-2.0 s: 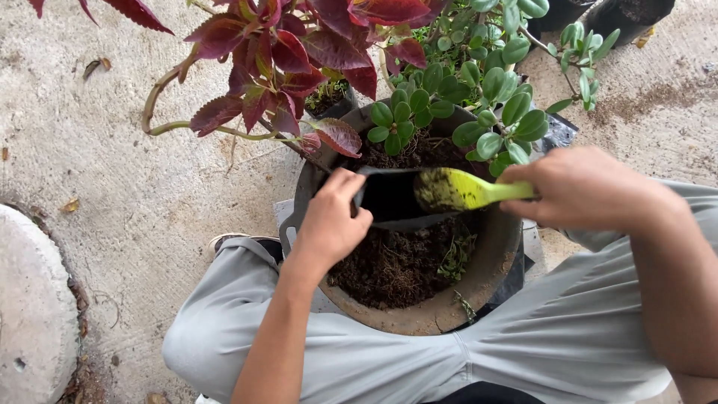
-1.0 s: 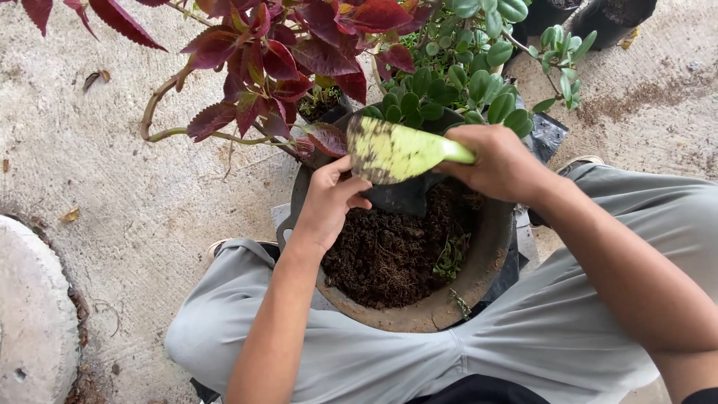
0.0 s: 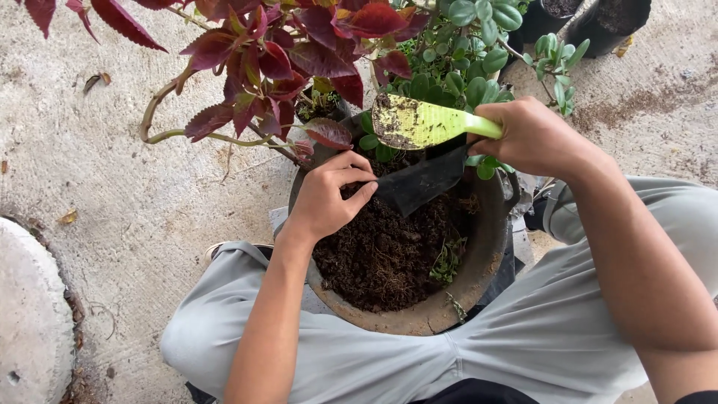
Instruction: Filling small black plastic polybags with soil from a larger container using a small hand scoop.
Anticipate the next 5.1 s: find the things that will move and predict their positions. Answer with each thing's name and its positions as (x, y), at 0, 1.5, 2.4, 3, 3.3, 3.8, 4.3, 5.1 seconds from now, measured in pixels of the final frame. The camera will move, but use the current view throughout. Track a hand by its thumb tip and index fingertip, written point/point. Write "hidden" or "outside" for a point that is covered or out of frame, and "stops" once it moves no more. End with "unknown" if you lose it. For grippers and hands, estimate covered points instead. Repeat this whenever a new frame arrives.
lime green plastic scoop: (429, 122) (475, 70) (408, 158) (418, 184) (385, 173) (399, 191) (408, 174) (453, 191)
black plastic polybag: (421, 180) (427, 200) (418, 213) (425, 246) (410, 238) (414, 233) (418, 226) (408, 226)
left hand: (373, 186)/(374, 181) (390, 190)/(390, 184) (369, 217)/(366, 217) (379, 267)/(377, 266) (379, 266)/(377, 265) (367, 257)/(363, 256) (374, 243)/(358, 252) (367, 237)/(378, 198)
right hand: (475, 152)/(471, 143) (483, 121)/(503, 133) (441, 206)/(459, 182) (434, 192)/(455, 196) (404, 185)/(406, 183) (407, 196)/(416, 200) (425, 183)/(426, 189) (489, 200)/(488, 184)

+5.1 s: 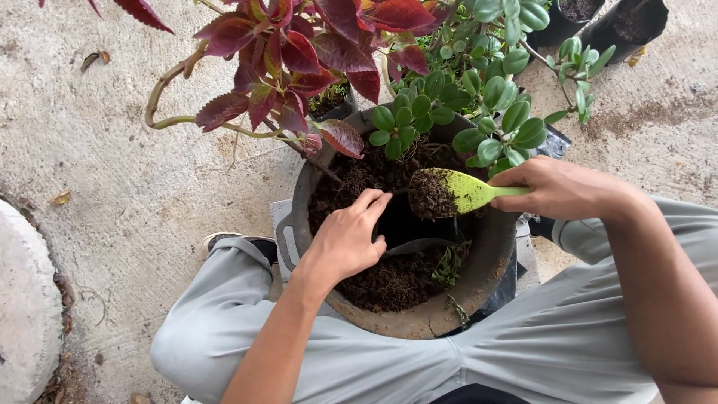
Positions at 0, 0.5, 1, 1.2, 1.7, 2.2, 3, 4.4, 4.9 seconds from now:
lime green plastic scoop: (462, 193) (443, 207) (448, 188) (447, 168) (429, 139) (425, 138) (459, 188) (412, 206) (417, 205)
black plastic polybag: (415, 226) (416, 224) (407, 203) (404, 196) (399, 199) (408, 207) (414, 207) (393, 207) (394, 207)
left hand: (372, 235)/(385, 196) (374, 241)/(384, 187) (368, 233)/(375, 172) (366, 225)/(366, 162) (365, 209)/(370, 185) (367, 221)/(371, 186) (365, 223)/(381, 179) (360, 226)/(377, 179) (359, 224)/(374, 178)
right hand: (500, 204)/(498, 187) (476, 222)/(471, 209) (469, 211)/(492, 209) (475, 197)/(499, 210) (428, 204)/(456, 190) (442, 187)/(465, 182) (495, 211)/(496, 189) (429, 219)/(441, 228) (439, 214)/(447, 221)

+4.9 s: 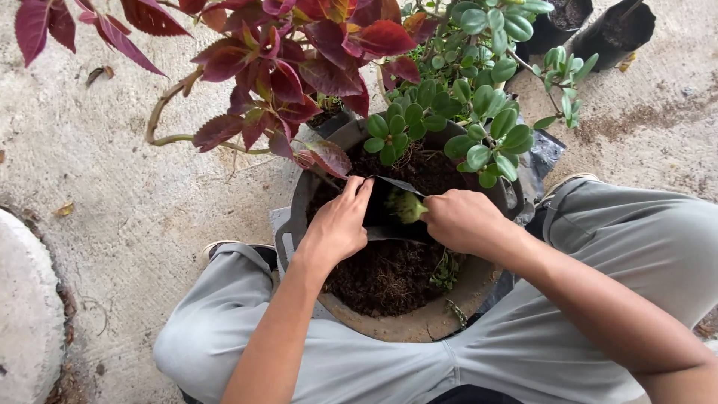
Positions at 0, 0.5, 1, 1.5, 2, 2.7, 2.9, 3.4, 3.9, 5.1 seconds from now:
left hand: (355, 226)/(369, 182) (370, 218)/(374, 181) (346, 210)/(363, 182) (345, 210)/(360, 180) (353, 213)/(371, 178) (352, 215)/(370, 176) (351, 214)/(369, 175) (354, 214)/(376, 175) stops
right hand: (434, 215)/(442, 223) (424, 222)/(430, 226) (417, 219)/(425, 219) (426, 221)/(426, 216) (431, 224)/(431, 217) (431, 224)/(426, 213) (438, 216)/(434, 210) (447, 213)/(440, 201) (443, 212)/(433, 199) (421, 204)/(423, 200)

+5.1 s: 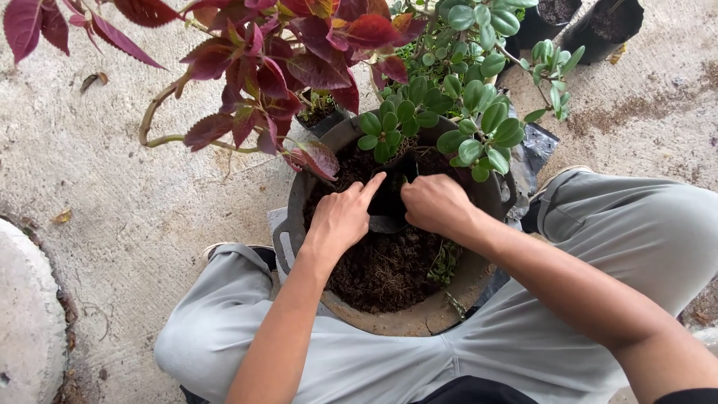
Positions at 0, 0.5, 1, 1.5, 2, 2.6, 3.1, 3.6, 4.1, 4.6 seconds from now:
lime green plastic scoop: hidden (418, 181) (421, 173) (480, 142) (412, 252) (389, 244) (480, 187) (448, 169) (414, 154) (417, 176)
black plastic polybag: (388, 195) (395, 195) (398, 194) (398, 200) (399, 199) (401, 195) (402, 199) (393, 214) (392, 210) (429, 233)
left hand: (355, 214)/(376, 175) (358, 210)/(374, 182) (359, 211)/(368, 172) (363, 205)/(370, 178) (367, 193)/(370, 184) (339, 199)/(349, 193) (375, 197)/(370, 187) (351, 241)/(362, 237) (356, 237)/(359, 214) (387, 259)/(394, 238)
right hand: (417, 201)/(420, 198) (433, 201)/(430, 196) (446, 206)/(439, 191) (526, 166)/(514, 148) (437, 268)/(429, 256) (407, 251)/(402, 249) (528, 191)/(511, 183) (471, 191)/(477, 188) (427, 201)/(435, 176) (441, 182)/(448, 189)

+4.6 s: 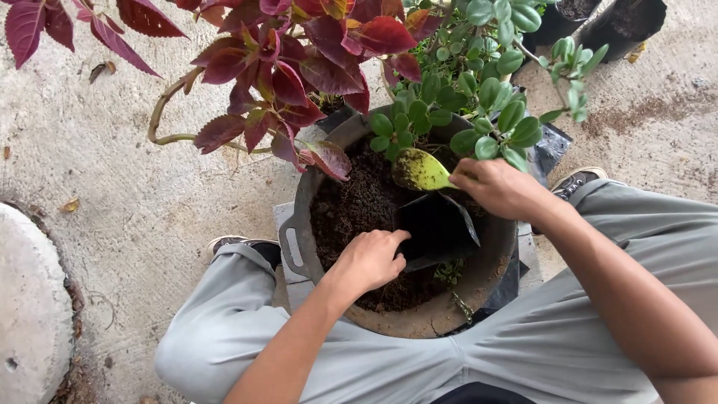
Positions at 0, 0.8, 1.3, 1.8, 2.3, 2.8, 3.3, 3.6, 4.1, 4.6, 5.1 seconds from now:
lime green plastic scoop: (427, 173) (434, 181) (421, 173) (372, 207) (367, 174) (399, 185) (380, 197) (393, 181) (416, 176) (432, 198) (442, 192)
brown wooden stick: hidden (318, 168) (312, 169) (270, 199) (258, 207) (285, 212) (289, 207) (292, 201) (306, 202) (313, 209) (310, 207)
left hand: (394, 256)/(401, 236) (285, 147)/(283, 151) (279, 145)/(281, 149) (246, 186)/(249, 188) (237, 192)/(241, 193) (275, 197)/(274, 197) (277, 196)/(276, 198) (275, 189)/(275, 190) (285, 186)/(280, 188) (289, 182)/(282, 185) (286, 175)/(280, 190)
right hand: (452, 180)/(458, 188) (454, 190)/(467, 186) (443, 184)/(458, 177) (401, 206)/(408, 206) (388, 174)/(401, 178) (414, 184)/(428, 189) (389, 198)/(394, 202) (408, 182)/(410, 187) (437, 179)/(433, 184) (454, 199)/(448, 205) (462, 194)/(458, 201)

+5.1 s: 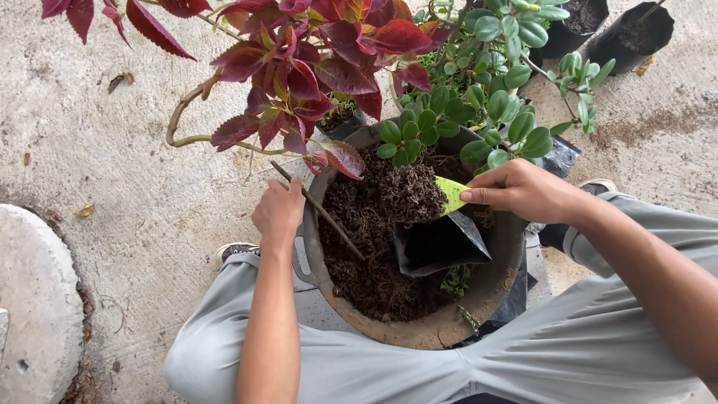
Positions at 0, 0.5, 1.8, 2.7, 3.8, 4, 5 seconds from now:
lime green plastic scoop: (447, 194) (463, 183) (456, 208) (441, 218) (430, 205) (439, 195) (424, 201)
black plastic polybag: (440, 244) (440, 244) (415, 229) (415, 219) (414, 214) (414, 208) (406, 208)
left hand: (294, 179)/(288, 194) (398, 242)/(390, 235) (385, 239)/(374, 194) (376, 248)/(383, 196) (371, 234)/(381, 186) (369, 232)/(381, 184) (367, 219)/(381, 192)
right hand: (467, 197)/(463, 204) (483, 187)/(485, 192) (479, 208)/(481, 207) (481, 235)/(469, 217) (458, 212)/(471, 213) (466, 206)/(476, 206) (454, 225)/(451, 216)

